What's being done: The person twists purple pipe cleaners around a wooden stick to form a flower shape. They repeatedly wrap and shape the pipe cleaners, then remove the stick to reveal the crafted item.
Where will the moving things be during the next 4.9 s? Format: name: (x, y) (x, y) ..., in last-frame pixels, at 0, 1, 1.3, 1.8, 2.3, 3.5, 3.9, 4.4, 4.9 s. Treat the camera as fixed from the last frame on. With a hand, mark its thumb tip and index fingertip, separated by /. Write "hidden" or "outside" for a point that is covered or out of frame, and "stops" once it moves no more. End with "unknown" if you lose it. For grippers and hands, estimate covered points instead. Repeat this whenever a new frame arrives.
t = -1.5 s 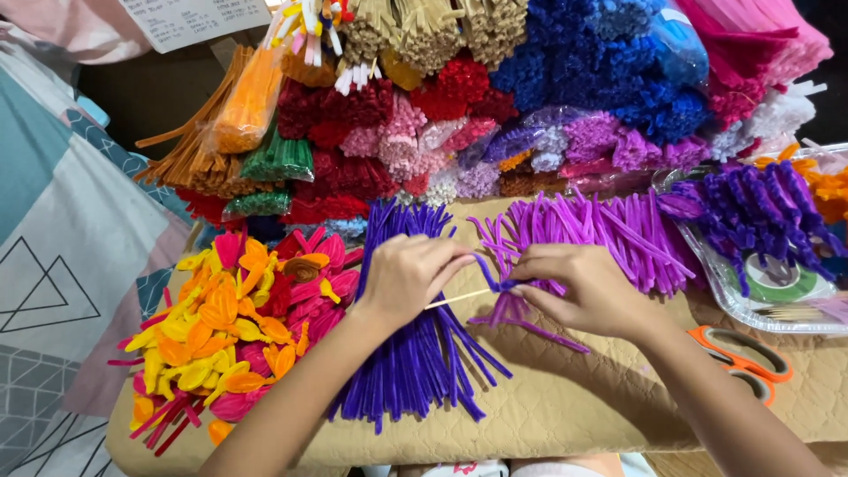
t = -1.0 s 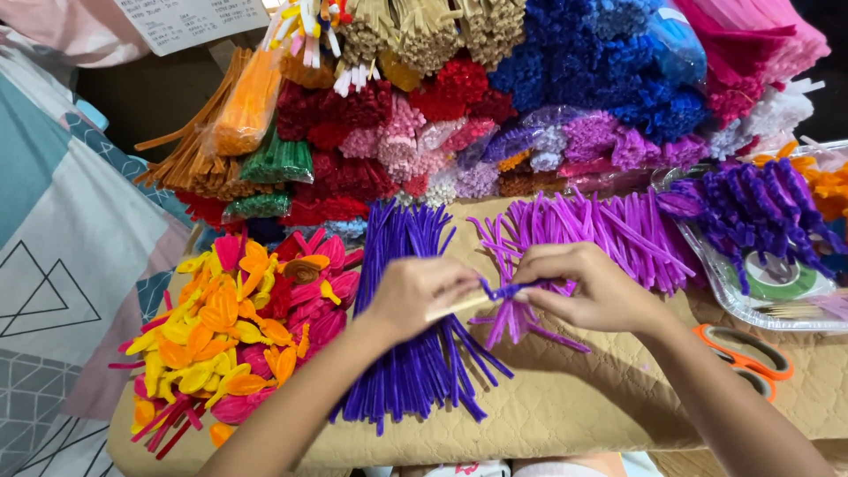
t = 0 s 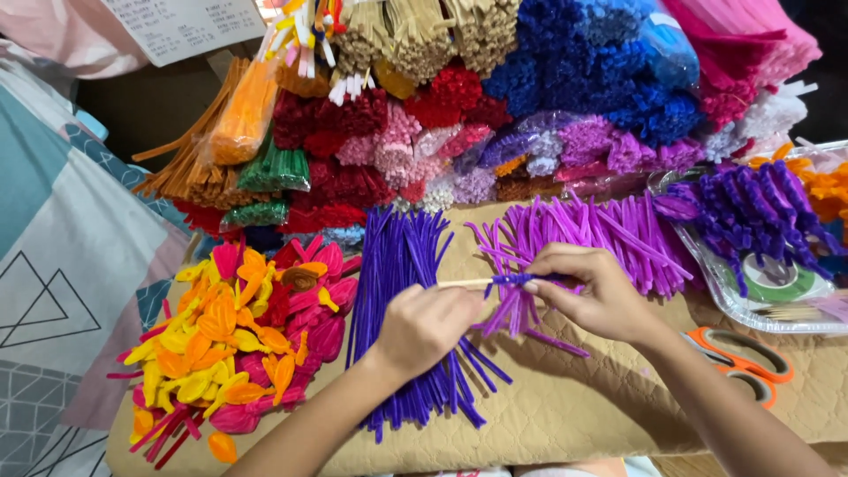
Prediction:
purple and magenta pipe cleaner petal: (514, 293) (509, 306) (508, 302) (498, 286) (487, 282) (412, 229) (495, 254) (506, 267) (524, 258)
thin wooden stick: (488, 281) (472, 295) (473, 293) (470, 285) (453, 300) (538, 227) (535, 236) (530, 249) (525, 262)
left hand: (478, 300)/(476, 300) (461, 310)/(467, 305) (462, 300)/(462, 298) (465, 291)/(458, 293) (451, 290)/(450, 306) (422, 224)/(419, 221) (499, 273)/(478, 242) (474, 261)/(474, 257) (470, 300)/(462, 310)
right hand: (531, 287)/(518, 282) (519, 300)/(508, 304) (520, 299)/(509, 296) (514, 286)/(508, 288) (512, 284)/(504, 281) (566, 231)/(565, 226) (505, 259)/(500, 246) (521, 262)/(510, 260) (547, 235)/(542, 235)

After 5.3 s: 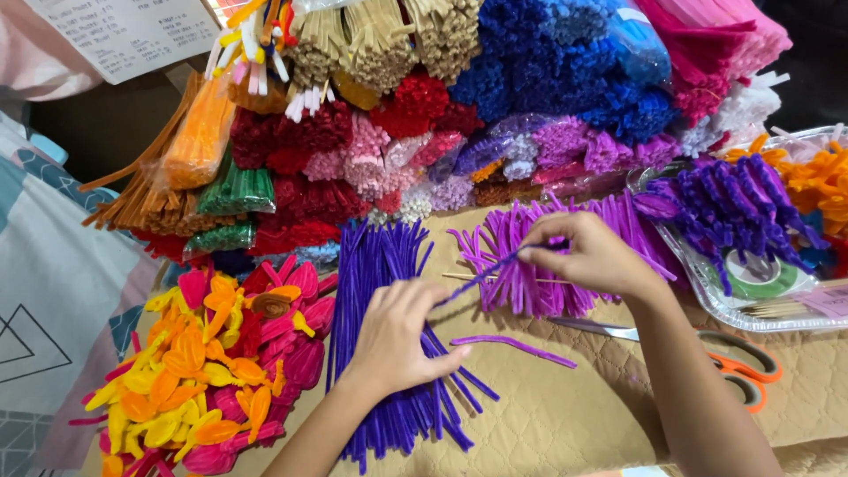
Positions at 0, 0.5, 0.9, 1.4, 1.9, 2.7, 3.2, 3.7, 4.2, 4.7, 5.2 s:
purple and magenta pipe cleaner petal: (501, 269) (489, 269) (495, 276) (457, 248) (447, 249) (476, 276) (475, 300) (487, 293) (472, 290) (474, 299) (502, 347)
left hand: (463, 338)/(450, 298) (482, 282)/(482, 263) (481, 285)/(482, 275) (428, 226)/(430, 230) (429, 228)/(427, 226) (472, 287)/(471, 252) (489, 315)/(499, 316) (499, 321)/(507, 321) (503, 294)/(515, 301) (507, 313)/(522, 311) (527, 377)/(518, 404)
right hand: (519, 258)/(519, 265) (522, 259)/(515, 239) (525, 253)/(518, 234) (516, 258)/(518, 254) (520, 273)/(518, 258) (496, 275)/(496, 281) (481, 298)/(478, 302) (499, 280)/(499, 284) (495, 281)/(485, 274) (491, 312)/(484, 304) (520, 340)/(485, 328)

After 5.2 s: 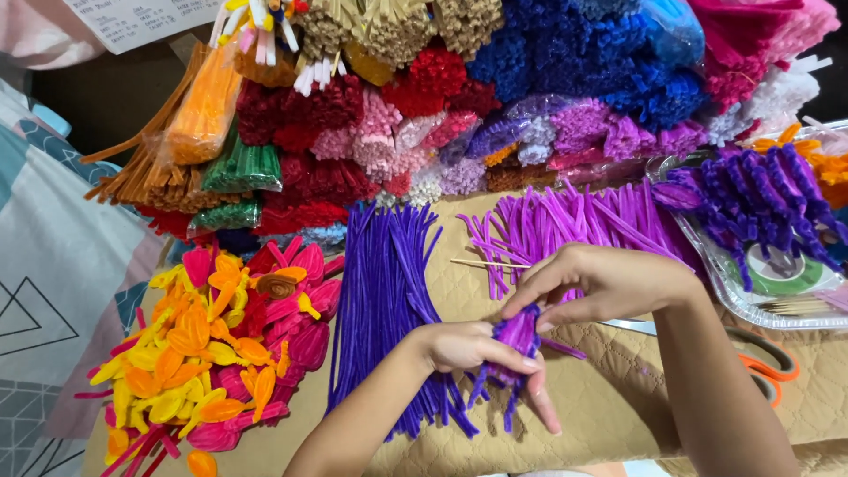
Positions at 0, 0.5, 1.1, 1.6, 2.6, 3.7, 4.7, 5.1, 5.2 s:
purple and magenta pipe cleaner petal: (515, 338) (516, 334) (509, 325) (439, 256) (421, 262) (428, 277) (450, 322) (458, 342) (460, 346)
left hand: (539, 369)/(529, 397) (540, 361)/(554, 391) (540, 340)/(561, 367) (467, 240)/(487, 206) (432, 235)/(438, 188) (458, 256)/(463, 196) (467, 319)/(468, 315) (478, 323)/(479, 335) (482, 325)/(478, 338)
right hand: (535, 332)/(499, 318) (521, 324)/(499, 316) (500, 301)/(486, 303) (481, 252)/(483, 231) (455, 292)/(455, 238) (484, 281)/(476, 269) (486, 296)/(486, 303) (493, 313)/(507, 321) (492, 317)/(505, 323)

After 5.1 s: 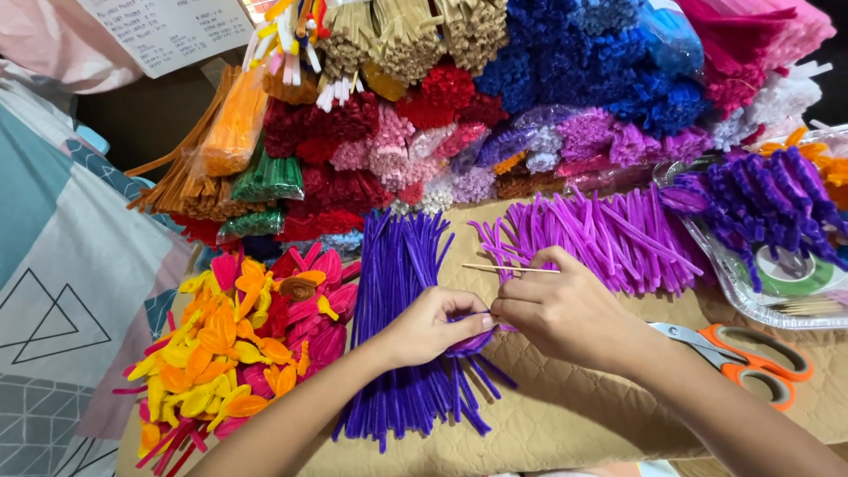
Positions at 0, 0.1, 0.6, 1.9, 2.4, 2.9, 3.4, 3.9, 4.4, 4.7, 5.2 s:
purple and magenta pipe cleaner petal: (469, 338) (471, 341) (491, 348) (514, 332) (484, 323) (443, 314) (480, 356) (497, 336) (513, 316) (492, 239) (499, 232)
left hand: (488, 321)/(488, 332) (492, 323)/(488, 335) (499, 355)/(486, 369) (511, 342)/(495, 347) (483, 324)/(474, 325) (471, 315)/(465, 315) (489, 351)/(485, 347) (486, 336)/(480, 335) (498, 278)/(500, 274) (503, 250)/(498, 248) (508, 246)/(503, 248)
right hand: (501, 309)/(515, 317) (501, 313)/(513, 320) (542, 329)/(538, 331) (517, 316)/(509, 318) (499, 310)/(497, 309) (497, 317)/(491, 312) (498, 327)/(507, 342) (501, 338)/(500, 331) (528, 310)/(534, 316) (515, 265)/(514, 271) (514, 252)/(512, 258)

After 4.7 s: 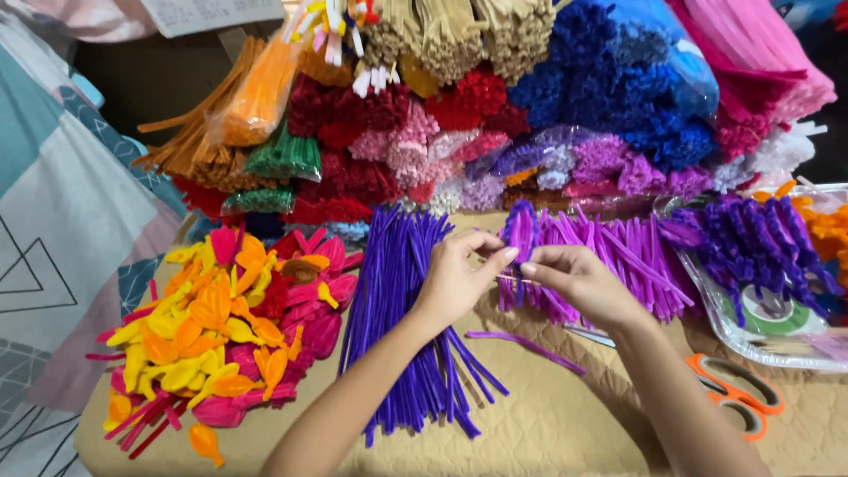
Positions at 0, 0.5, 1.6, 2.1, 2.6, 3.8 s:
purple and magenta pipe cleaner petal: (519, 238) (527, 232) hidden (772, 214) stops
thin wooden stick: (522, 280) (522, 280) (522, 280) (501, 274) (514, 324) (514, 324)
magenta pipe cleaner: hidden hidden hidden hidden (488, 255) (463, 238)
left hand: (517, 254)/(511, 252) (521, 250)/(515, 252) (494, 252)/(496, 240) (483, 246)/(486, 234) (477, 234)/(479, 229) (466, 233)/(472, 234)
right hand: (524, 270)/(522, 276) (526, 257)/(523, 263) (698, 245)/(692, 230) (518, 270)/(518, 269) (498, 269)/(493, 274) (495, 265)/(491, 279)

